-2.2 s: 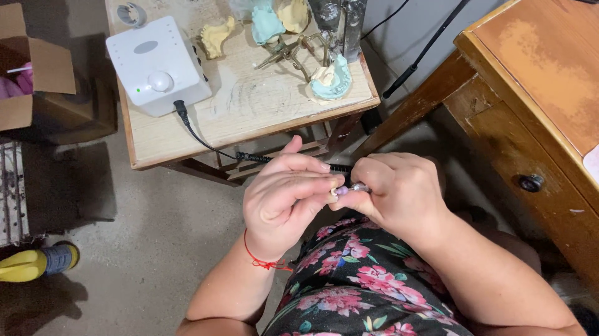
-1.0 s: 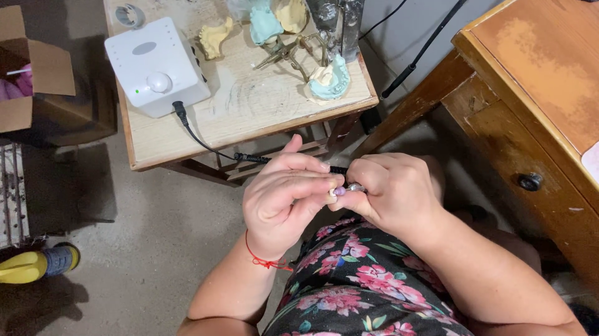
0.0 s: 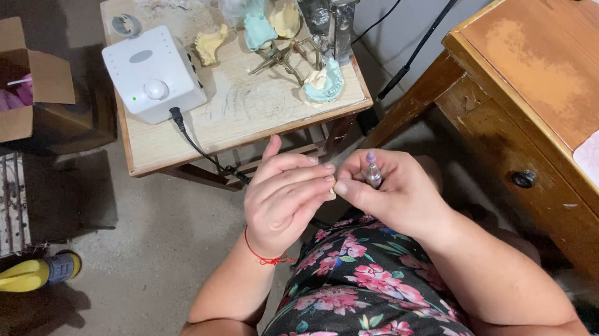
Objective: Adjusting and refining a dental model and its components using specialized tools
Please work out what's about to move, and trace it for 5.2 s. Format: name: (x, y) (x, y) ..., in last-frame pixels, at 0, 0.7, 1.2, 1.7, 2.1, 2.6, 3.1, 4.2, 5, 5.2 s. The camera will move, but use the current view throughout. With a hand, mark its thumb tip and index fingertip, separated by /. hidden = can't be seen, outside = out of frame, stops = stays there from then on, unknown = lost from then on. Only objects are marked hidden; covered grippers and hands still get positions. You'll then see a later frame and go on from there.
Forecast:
dental rotary handpiece with purple bur: (373, 176) (355, 187) (354, 186) (353, 182) (357, 182) (356, 183) (354, 181) (348, 133) (238, 79) (253, 98)
left hand: (328, 189)/(332, 181) (332, 193)/(331, 184) (332, 189)/(331, 183) (329, 187)/(327, 180) (331, 189)/(330, 180) (329, 189)/(330, 180) (328, 187)/(328, 180) (209, 90)/(205, 100) (219, 102)/(218, 100) (266, 119)/(268, 113)
right hand: (336, 185)/(343, 189) (330, 202)/(352, 186) (328, 201)/(349, 186) (327, 194)/(353, 181) (327, 191)/(359, 178) (329, 189)/(360, 179) (328, 187)/(359, 177) (352, 143)/(356, 128) (235, 102)/(230, 90) (274, 124)/(265, 94)

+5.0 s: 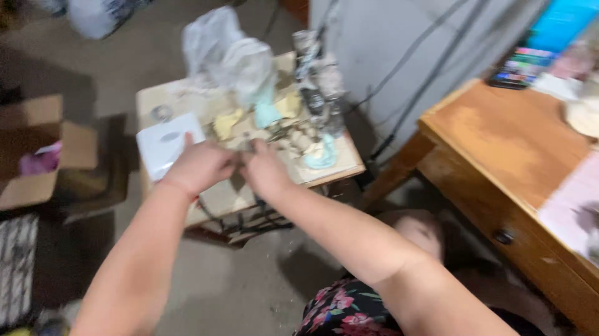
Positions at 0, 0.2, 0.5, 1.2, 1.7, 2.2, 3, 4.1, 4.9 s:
dental rotary handpiece with purple bur: (248, 151) (261, 168) (261, 168) (261, 168) hidden hidden hidden hidden hidden
left hand: (231, 172)/(230, 169) (273, 188)/(275, 183) (449, 251)/(458, 250) outside outside outside outside outside outside
right hand: (245, 171)/(241, 161) (280, 194)/(274, 171) (473, 265)/(478, 245) outside outside outside outside outside outside

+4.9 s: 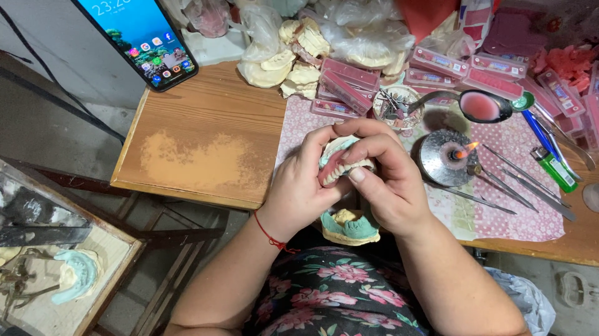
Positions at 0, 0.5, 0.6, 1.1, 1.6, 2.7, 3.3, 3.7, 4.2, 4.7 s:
left hand: (351, 178)/(338, 129) (349, 178)/(338, 131) (352, 177)/(338, 131) (353, 178)/(336, 130) (351, 178)/(334, 126) (355, 176)/(336, 123) (356, 177)/(335, 122) (355, 177)/(335, 125) (356, 181)/(333, 123) (342, 169)/(342, 155)

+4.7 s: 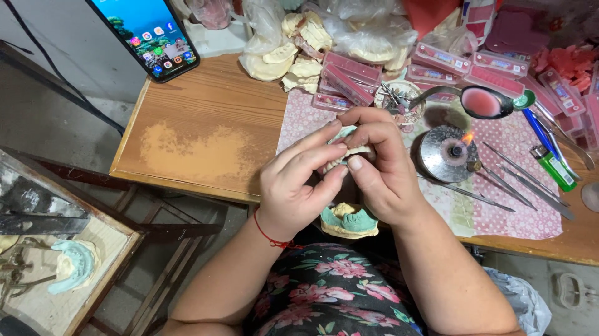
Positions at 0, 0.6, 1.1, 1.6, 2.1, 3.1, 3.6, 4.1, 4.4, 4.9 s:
left hand: (343, 162)/(343, 148) (342, 161)/(345, 149) (343, 163)/(346, 148) (354, 172)/(334, 131) (362, 167)/(352, 117) (357, 169)/(360, 128) stops
right hand: (356, 159)/(352, 146) (354, 155)/(354, 147) (359, 158)/(354, 146) (594, 138)/(577, 145) (508, 129)/(521, 109) (365, 172)/(368, 156) (361, 170)/(367, 161) (359, 167)/(370, 161) stops

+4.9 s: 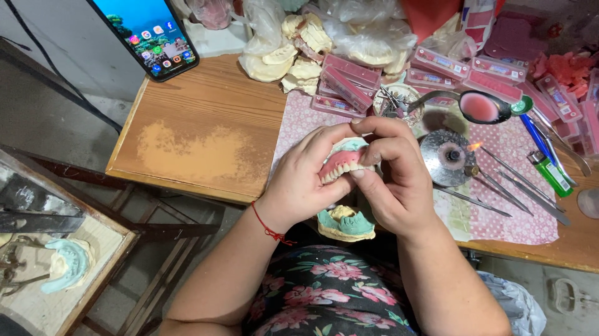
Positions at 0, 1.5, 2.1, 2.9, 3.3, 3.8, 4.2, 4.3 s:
articulator with dental casts and pink wax denture: (346, 184) (345, 185) (348, 188) (362, 201) (357, 195) (356, 195) (349, 193) (348, 191)
left hand: (355, 174)/(356, 130) (356, 176)/(352, 131) (336, 179)/(349, 137) (353, 204)/(373, 168) (346, 199)/(368, 165) (349, 198)/(367, 163) (340, 188)/(356, 154) (338, 185)/(356, 151)
right hand: (356, 166)/(367, 165) (358, 172)/(352, 158) (349, 251)/(376, 152) (360, 248)/(384, 174) (359, 236)/(379, 173) (356, 239)/(378, 168) (371, 218)/(364, 159) (376, 209)/(364, 156)

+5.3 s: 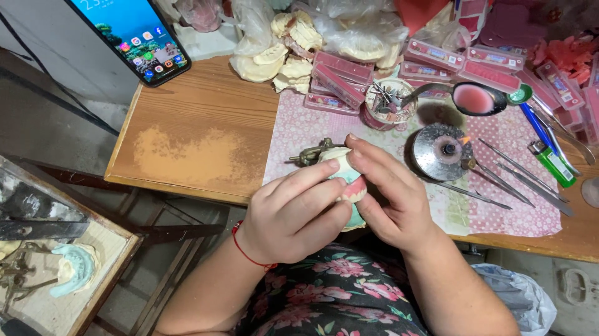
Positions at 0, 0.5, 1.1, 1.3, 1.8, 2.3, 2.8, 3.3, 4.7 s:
left hand: (343, 204)/(345, 208) (345, 201)/(343, 206) (337, 197)/(343, 202) (336, 201)/(340, 199) (337, 215)/(334, 190) (331, 197)/(345, 164) (332, 195)/(346, 167) (322, 200)/(346, 168) (341, 200)/(352, 180)
right hand: (360, 192)/(353, 157) (357, 191)/(352, 158) (357, 193)/(351, 157) (357, 193)/(351, 157) (356, 194)/(352, 158) (358, 194)/(353, 158) (357, 195)/(352, 159) (365, 202)/(351, 158) (346, 238)/(359, 167)

